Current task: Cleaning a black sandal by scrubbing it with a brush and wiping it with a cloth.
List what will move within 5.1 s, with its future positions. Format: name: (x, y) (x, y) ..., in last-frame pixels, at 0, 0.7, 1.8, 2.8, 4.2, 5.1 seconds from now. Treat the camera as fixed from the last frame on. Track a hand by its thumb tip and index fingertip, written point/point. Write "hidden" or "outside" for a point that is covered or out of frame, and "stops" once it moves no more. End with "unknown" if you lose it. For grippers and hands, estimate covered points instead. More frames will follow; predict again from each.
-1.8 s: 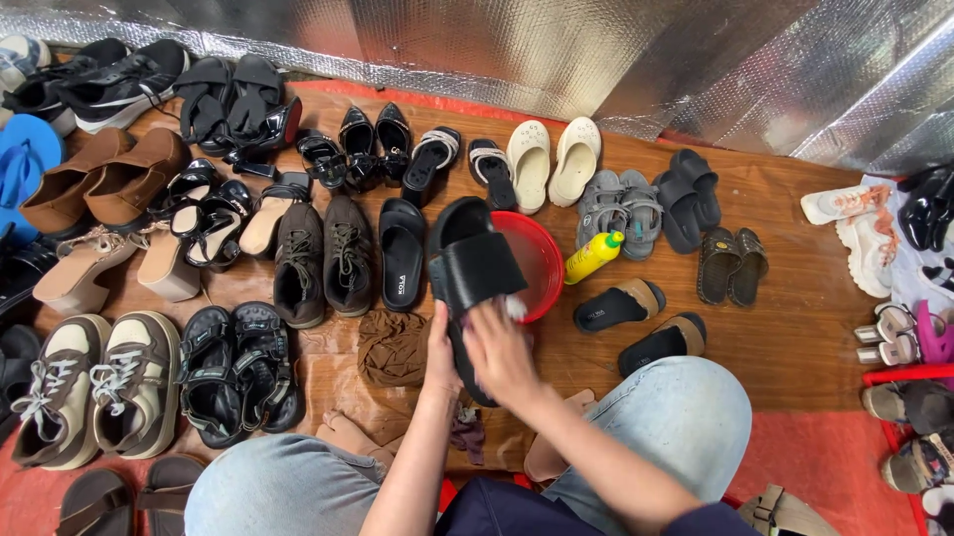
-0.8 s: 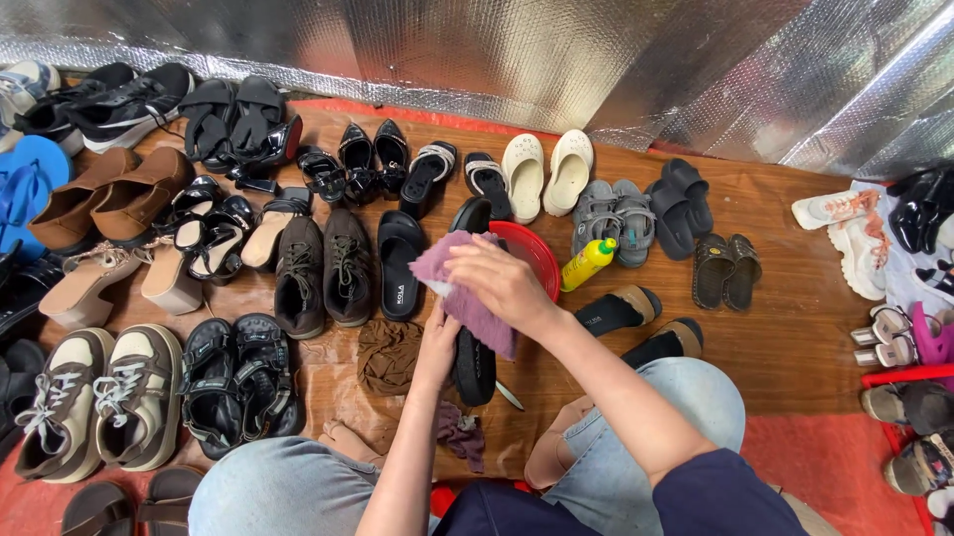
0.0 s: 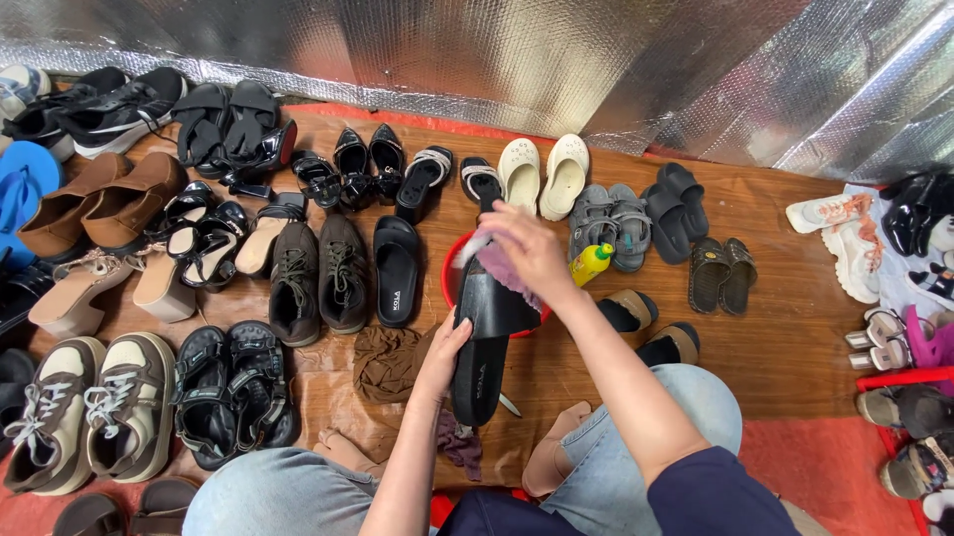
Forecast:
black slide sandal: (486, 328) (445, 315) (447, 306) (472, 299) (458, 306) (426, 298)
light purple cloth: (499, 262) (495, 306) (500, 312) (488, 339) (468, 386) (475, 329)
left hand: (470, 320)/(473, 293) (403, 321)/(433, 305) (393, 323)/(423, 302) (477, 324)/(457, 301) (417, 306)/(466, 300) (447, 301)/(412, 317)
right hand: (494, 231)/(479, 226) (502, 333)/(486, 308) (514, 319)/(506, 295) (485, 322)/(477, 313) (485, 364)/(477, 360) (472, 354)/(473, 345)

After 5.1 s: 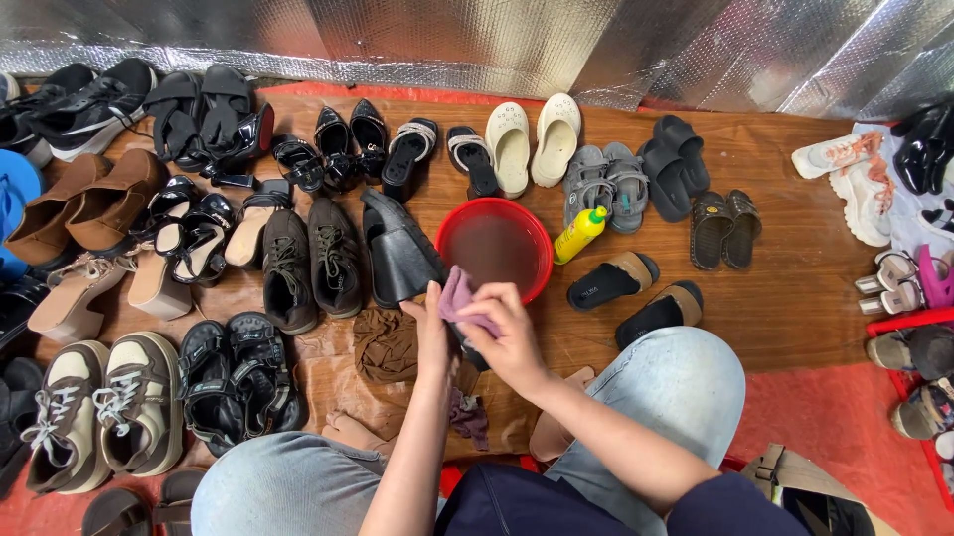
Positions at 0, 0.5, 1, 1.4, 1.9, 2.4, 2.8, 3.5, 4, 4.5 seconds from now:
black slide sandal: (413, 272) (439, 269) (456, 267) (492, 279) (452, 263) (468, 264) (456, 263) (492, 285) stops
light purple cloth: (461, 299) (487, 283) (482, 285) (476, 207) (463, 289) (471, 292) (478, 294) (583, 219) (564, 206) (525, 209)
left hand: (432, 274)/(402, 294) (423, 290)/(419, 277) (456, 281)/(416, 264) (495, 297)/(455, 267) (450, 289)/(416, 262) (462, 291)/(428, 262) (450, 285)/(414, 260) (481, 307)/(457, 265) (481, 315)/(459, 267) (481, 320)/(457, 269)
right hand: (459, 325)/(459, 316) (477, 298)/(477, 264) (492, 318)/(480, 287) (470, 237)/(467, 199) (453, 322)/(444, 301) (462, 296)/(460, 295) (493, 313)/(484, 307) (587, 210)/(582, 190) (572, 193)/(566, 193) (538, 228)/(526, 226)

